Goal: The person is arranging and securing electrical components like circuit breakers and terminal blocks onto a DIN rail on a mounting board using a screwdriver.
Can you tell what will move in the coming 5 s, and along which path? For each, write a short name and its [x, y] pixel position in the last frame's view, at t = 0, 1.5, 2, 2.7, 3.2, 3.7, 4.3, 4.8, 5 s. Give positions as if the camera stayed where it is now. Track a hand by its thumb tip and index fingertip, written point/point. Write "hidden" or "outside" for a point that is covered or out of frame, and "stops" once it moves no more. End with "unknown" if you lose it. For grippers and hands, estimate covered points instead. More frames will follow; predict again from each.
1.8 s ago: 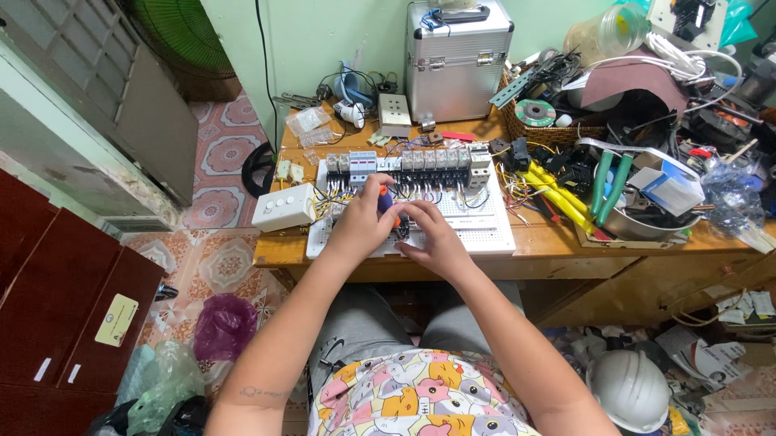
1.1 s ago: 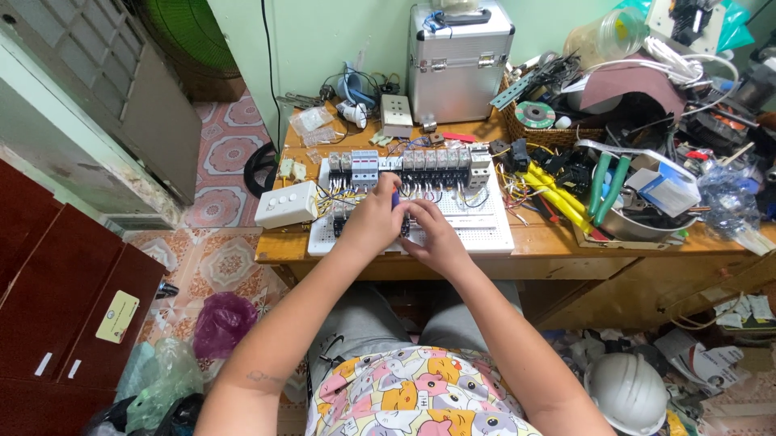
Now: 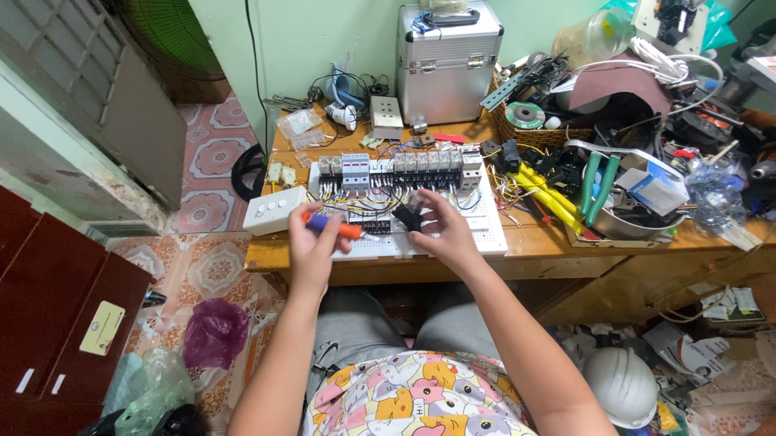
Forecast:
blue and orange screwdriver: [333, 226] [357, 225] [356, 225] [361, 224] [368, 224] [368, 225] [335, 237] [318, 259] [312, 251]
black relay socket: [383, 224] [383, 224] [383, 224] [382, 227] [385, 226] [386, 227] [396, 224] stops
left hand: [334, 215]/[319, 204] [369, 226]/[355, 209] [369, 227]/[356, 210] [371, 226]/[363, 210] [377, 227]/[373, 210] [378, 227]/[372, 211] [346, 235]/[328, 219] [322, 256]/[304, 244] [315, 247]/[293, 235]

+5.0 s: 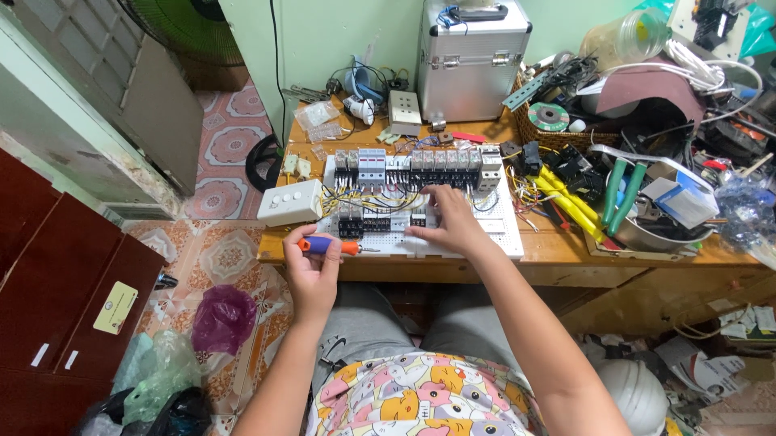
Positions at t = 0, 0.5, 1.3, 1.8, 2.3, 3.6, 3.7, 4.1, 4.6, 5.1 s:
blue and orange screwdriver: [332, 246] [299, 232] [282, 165] [330, 121] [323, 142] [322, 217] stops
white switch box with yellow wires: [291, 202] [291, 202] [304, 170] [346, 129] [349, 139] stops
black relay socket: [418, 219] [424, 223] [425, 224] [426, 221] [426, 223] [475, 223] [476, 223] [491, 222] [506, 222] [509, 222]
left hand: [335, 241]/[313, 229] [308, 219]/[286, 204] [306, 200]/[301, 153] [353, 154]/[338, 115] [352, 162]/[339, 123] [333, 206]/[328, 208] stops
right hand: [405, 233]/[423, 195] [417, 230]/[426, 215] [422, 231]/[428, 214] [421, 232]/[425, 209] [423, 229]/[420, 210] [474, 230]/[472, 210] [474, 230]/[473, 211] [484, 229]/[485, 211] [501, 227]/[501, 211] [504, 227]/[502, 210]

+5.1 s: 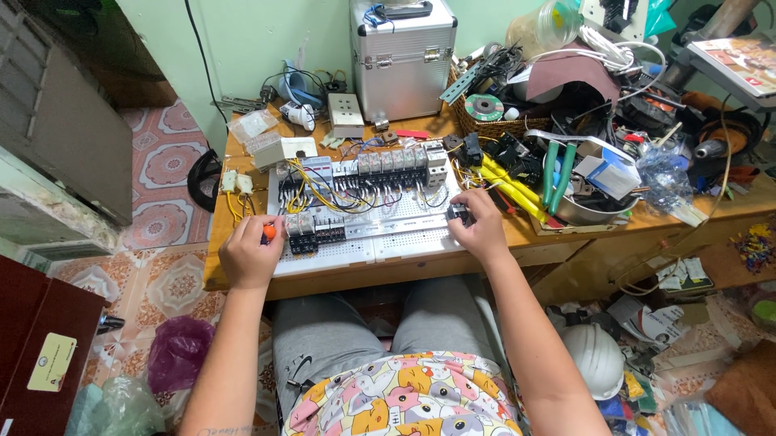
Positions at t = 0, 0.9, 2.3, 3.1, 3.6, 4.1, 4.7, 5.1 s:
blue and orange screwdriver: [268, 233] [335, 238] [334, 240] [325, 240] [314, 227] [320, 219] [327, 187] [291, 210]
black relay socket: [460, 213] [481, 209] hidden hidden hidden hidden hidden hidden
left hand: [279, 220]/[274, 223] [335, 245]/[337, 219] [319, 244]/[329, 218] [333, 246]/[334, 215] [326, 217]/[314, 203] [335, 216]/[325, 208] [342, 180]/[332, 171] [299, 199]/[282, 188]
right hand: [456, 219]/[452, 203] [470, 216]/[470, 197] [346, 236]/[340, 214] stops

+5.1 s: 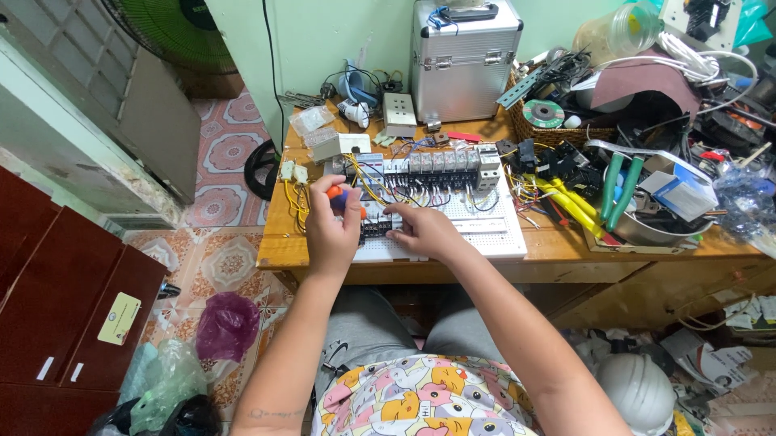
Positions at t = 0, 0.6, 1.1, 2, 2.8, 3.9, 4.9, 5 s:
blue and orange screwdriver: [346, 201] [341, 205] [339, 208] [344, 211] [371, 190] [328, 227] [328, 243] [347, 247]
black relay socket: [388, 224] [403, 218] [479, 208] hidden hidden hidden hidden hidden
black relay socket: [371, 228] [371, 228] [371, 228] [371, 228] hidden [402, 224] [536, 152] hidden
left hand: [354, 191]/[340, 179] [353, 196]/[339, 186] [354, 199]/[341, 189] [358, 204]/[345, 192] [388, 183]/[374, 177] [303, 214]/[304, 224] [309, 238]/[314, 248] [335, 247]/[328, 257]
right hand: [391, 234]/[386, 212] [412, 228]/[402, 209] [480, 229]/[481, 201] [393, 246]/[386, 219] [376, 237]/[378, 215] [408, 230]/[402, 213] [512, 152]/[529, 131] [452, 203]/[447, 178]

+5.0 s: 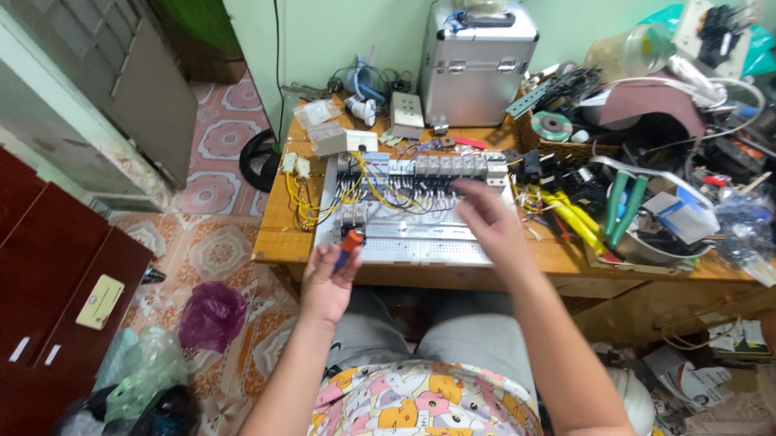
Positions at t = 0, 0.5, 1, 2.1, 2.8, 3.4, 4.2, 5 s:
blue and orange screwdriver: [347, 247] [387, 283] [379, 293] hidden hidden hidden [348, 239] [338, 233]
left hand: [335, 246]/[326, 255] [391, 287]/[388, 268] [394, 291]/[389, 270] [338, 241]/[344, 242] [356, 238]/[356, 242] [354, 226]/[365, 235] [326, 242]/[347, 234] [343, 233]/[330, 210]
right hand: [458, 210]/[456, 185] [405, 254]/[394, 256] [392, 258]/[387, 265] [364, 249]/[366, 206] [366, 246]/[365, 207] [374, 250]/[371, 213] [368, 249]/[364, 204] [371, 245]/[365, 206]

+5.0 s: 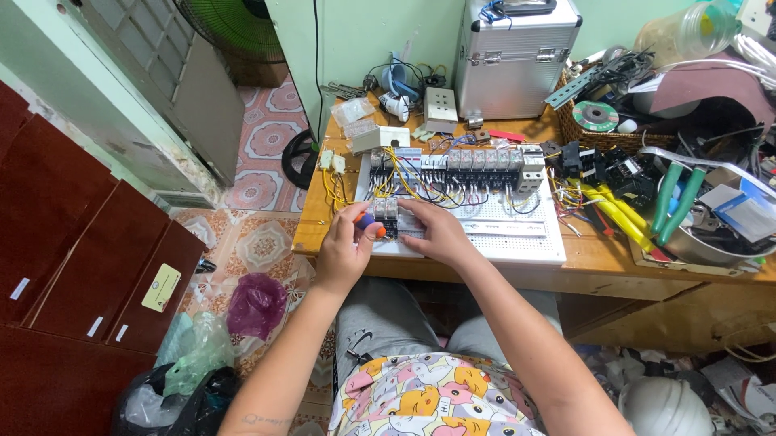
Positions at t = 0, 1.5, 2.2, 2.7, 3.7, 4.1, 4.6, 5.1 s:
blue and orange screwdriver: [371, 225] [382, 216] [375, 220] [380, 212] [381, 206] [381, 203] [349, 216] [342, 228]
clear relay on black base: [392, 218] [392, 218] [392, 218] [392, 218] [393, 220] [396, 219] [405, 217] [572, 166]
left hand: [377, 225]/[364, 203] [393, 218]/[388, 195] [384, 220]/[383, 195] [393, 212]/[387, 204] [389, 193]/[379, 190] [390, 190]/[381, 188] [337, 200]/[334, 204] [330, 226]/[325, 233]
right hand: [403, 239]/[398, 200] [404, 240]/[396, 192] [405, 241]/[394, 192] [403, 241]/[393, 192] [389, 244]/[391, 191] [389, 240]/[395, 188] [400, 244]/[404, 189] [539, 184]/[587, 143]

